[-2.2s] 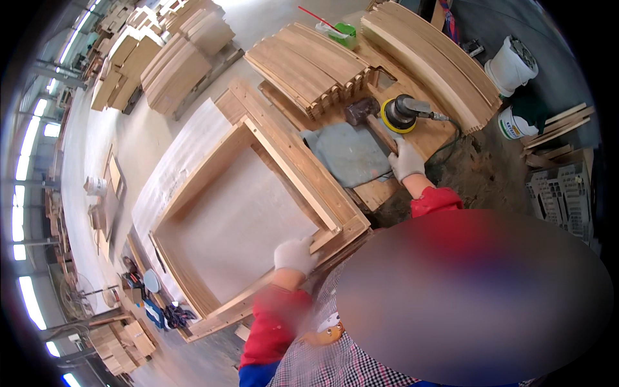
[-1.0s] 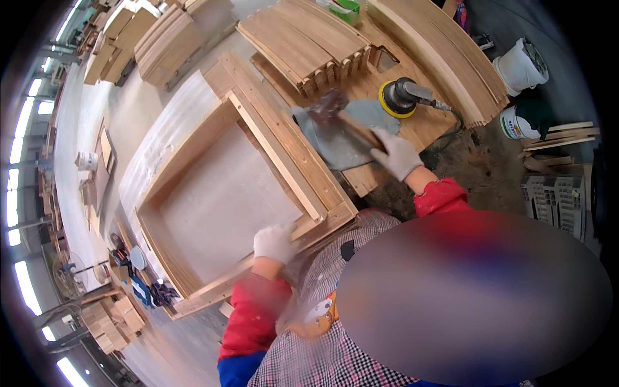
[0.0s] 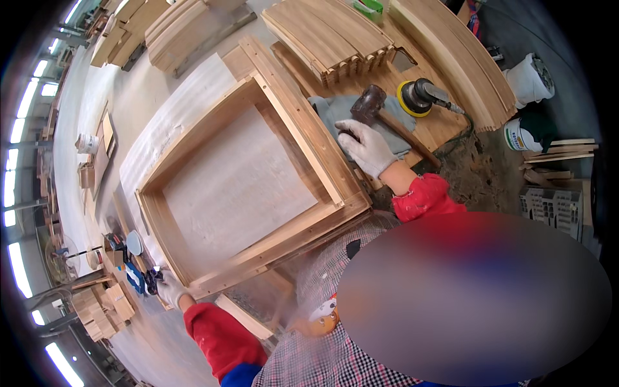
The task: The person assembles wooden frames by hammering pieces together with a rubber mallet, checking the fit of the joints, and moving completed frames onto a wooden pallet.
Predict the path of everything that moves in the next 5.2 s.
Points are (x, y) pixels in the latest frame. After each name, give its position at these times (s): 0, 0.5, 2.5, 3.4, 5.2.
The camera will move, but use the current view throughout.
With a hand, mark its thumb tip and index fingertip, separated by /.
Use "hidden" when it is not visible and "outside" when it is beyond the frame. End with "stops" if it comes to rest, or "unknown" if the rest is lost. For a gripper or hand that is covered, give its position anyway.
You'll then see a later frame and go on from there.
rectangular wooden frame: (235, 184) (240, 181) (146, 198) (231, 191) (217, 203)
left hand: (163, 273)/(161, 273) (163, 291)/(172, 285) unknown
right hand: (343, 137)/(340, 125) (338, 129)/(335, 122) (288, 189)/(286, 178) (318, 167)/(330, 152) (320, 166)/(314, 130)

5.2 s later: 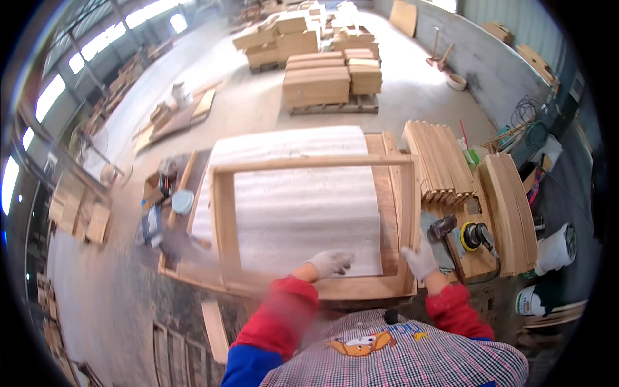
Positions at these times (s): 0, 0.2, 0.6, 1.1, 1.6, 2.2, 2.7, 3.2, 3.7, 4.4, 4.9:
rectangular wooden frame: (315, 227) (317, 226) (306, 177) (322, 201) (331, 222) (342, 228) (334, 225) (321, 233) (333, 248) (318, 208) (327, 221)
left hand: (350, 257)/(353, 261) (275, 182)/(291, 173) (278, 103)/(304, 89) (330, 263)/(325, 268) (335, 259)/(332, 259) (342, 291)/(345, 278) (346, 289)/(345, 278) (354, 289)/(349, 275) (234, 194)/(249, 170) (337, 258)/(328, 270) (332, 271)/(327, 270)
right hand: (406, 247)/(414, 223) (412, 271)/(418, 253) (376, 299)/(381, 278) (396, 297)/(397, 286) (405, 303)/(405, 294) (429, 288)/(425, 281) (417, 260)/(413, 253) (398, 226)/(399, 219) (414, 296)/(412, 289) (395, 311)/(398, 298) (408, 313)/(409, 304)

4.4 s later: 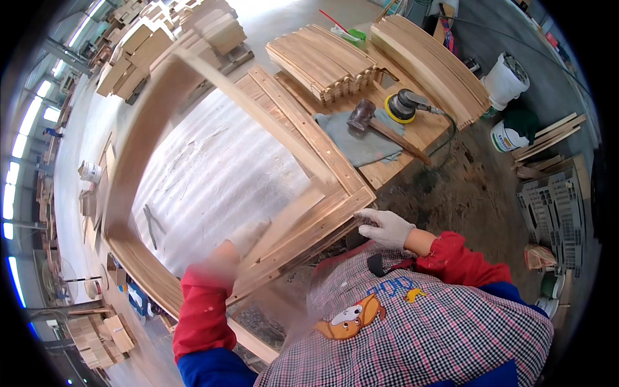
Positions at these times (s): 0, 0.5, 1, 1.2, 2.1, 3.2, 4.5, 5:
rectangular wooden frame: (218, 189) (245, 189) (256, 187) (256, 185) (241, 204) (271, 353) outside outside
left hand: (267, 220)/(270, 236) (282, 230)/(278, 231) (297, 242)/(290, 230) (300, 241)/(293, 230) (309, 232)/(301, 227) (317, 342)/(308, 341) (352, 377)/(347, 380) outside
right hand: (363, 230)/(358, 214) (380, 223)/(376, 212) (381, 205)/(376, 198) (382, 196)/(377, 190) (307, 132)/(308, 127) (252, 271)/(250, 263) outside outside

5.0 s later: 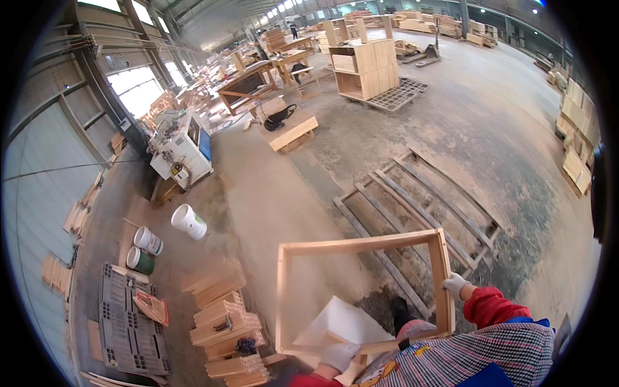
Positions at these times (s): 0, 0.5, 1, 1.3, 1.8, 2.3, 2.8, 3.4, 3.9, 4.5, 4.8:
rectangular wooden frame: (364, 293) (378, 243) (344, 186) (360, 167) (382, 148) (387, 154) (383, 158) (395, 158) (395, 158) hidden hidden
left hand: (353, 352)/(358, 345) (364, 306)/(366, 300) (332, 225)/(325, 230) (334, 195)/(329, 201) (366, 157)/(366, 163) (374, 156)/(370, 163) (370, 155)/(365, 162) (378, 197)/(382, 199) (407, 266)/(407, 268) (445, 358)/(443, 356) (451, 369)/(450, 367)
right hand: (443, 283)/(441, 279) (426, 236)/(429, 237) (406, 211)/(407, 212) (418, 258)/(417, 258) (382, 263)/(383, 268) (348, 237)/(349, 246) (349, 232)/(349, 238) (344, 252)/(344, 258) (314, 318)/(315, 322) (346, 317)/(344, 318) (393, 354)/(388, 357)

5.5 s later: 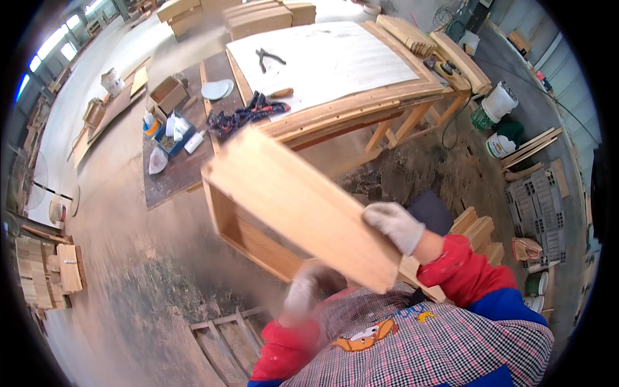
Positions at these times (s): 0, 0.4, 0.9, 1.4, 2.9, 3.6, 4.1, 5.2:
rubber mallet with wooden handle: (435, 70) (435, 70) (435, 70) (435, 70) (435, 70) (435, 70) (435, 70) (424, 63)
rectangular wooden frame: (298, 213) (366, 116) (391, 84) (371, 64) (367, 57) (363, 71) (371, 67) (378, 61)
left hand: (314, 275)/(334, 273) (345, 260)/(364, 230) (373, 123)/(377, 130) (364, 96)/(365, 103) (364, 84)/(358, 75) (371, 106)/(367, 100) (400, 97)/(391, 85) (418, 97)/(413, 93)
right hand: (365, 213)/(360, 221) (511, 156)/(490, 168) (500, 118)/(489, 117) (455, 89)/(446, 90) (415, 66)/(412, 63) (421, 74)/(419, 69) (426, 65)/(422, 67) (442, 76)/(437, 77)

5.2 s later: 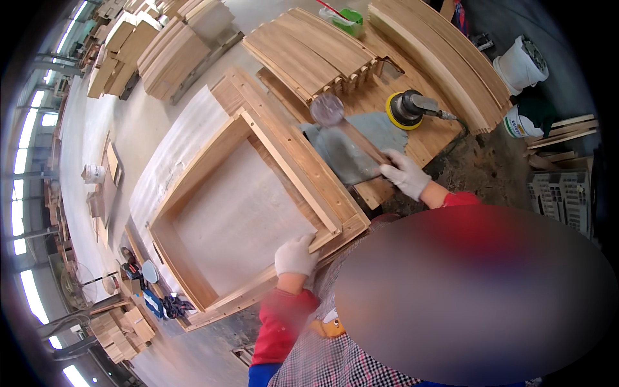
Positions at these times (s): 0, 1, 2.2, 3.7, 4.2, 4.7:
rubber mallet with wooden handle: (348, 131) (308, 146) (385, 126) stops
rectangular wooden frame: (244, 209) (244, 212) (238, 215) (133, 236) (136, 230) (156, 239)
left hand: (318, 250)/(313, 238) (315, 249)/(310, 236) (201, 297)/(198, 294) unknown
right hand: (383, 167)/(377, 157) (351, 173)/(345, 157) (317, 191)/(321, 169) (282, 253)/(284, 255) (278, 262)/(283, 264) (283, 214)/(288, 210)

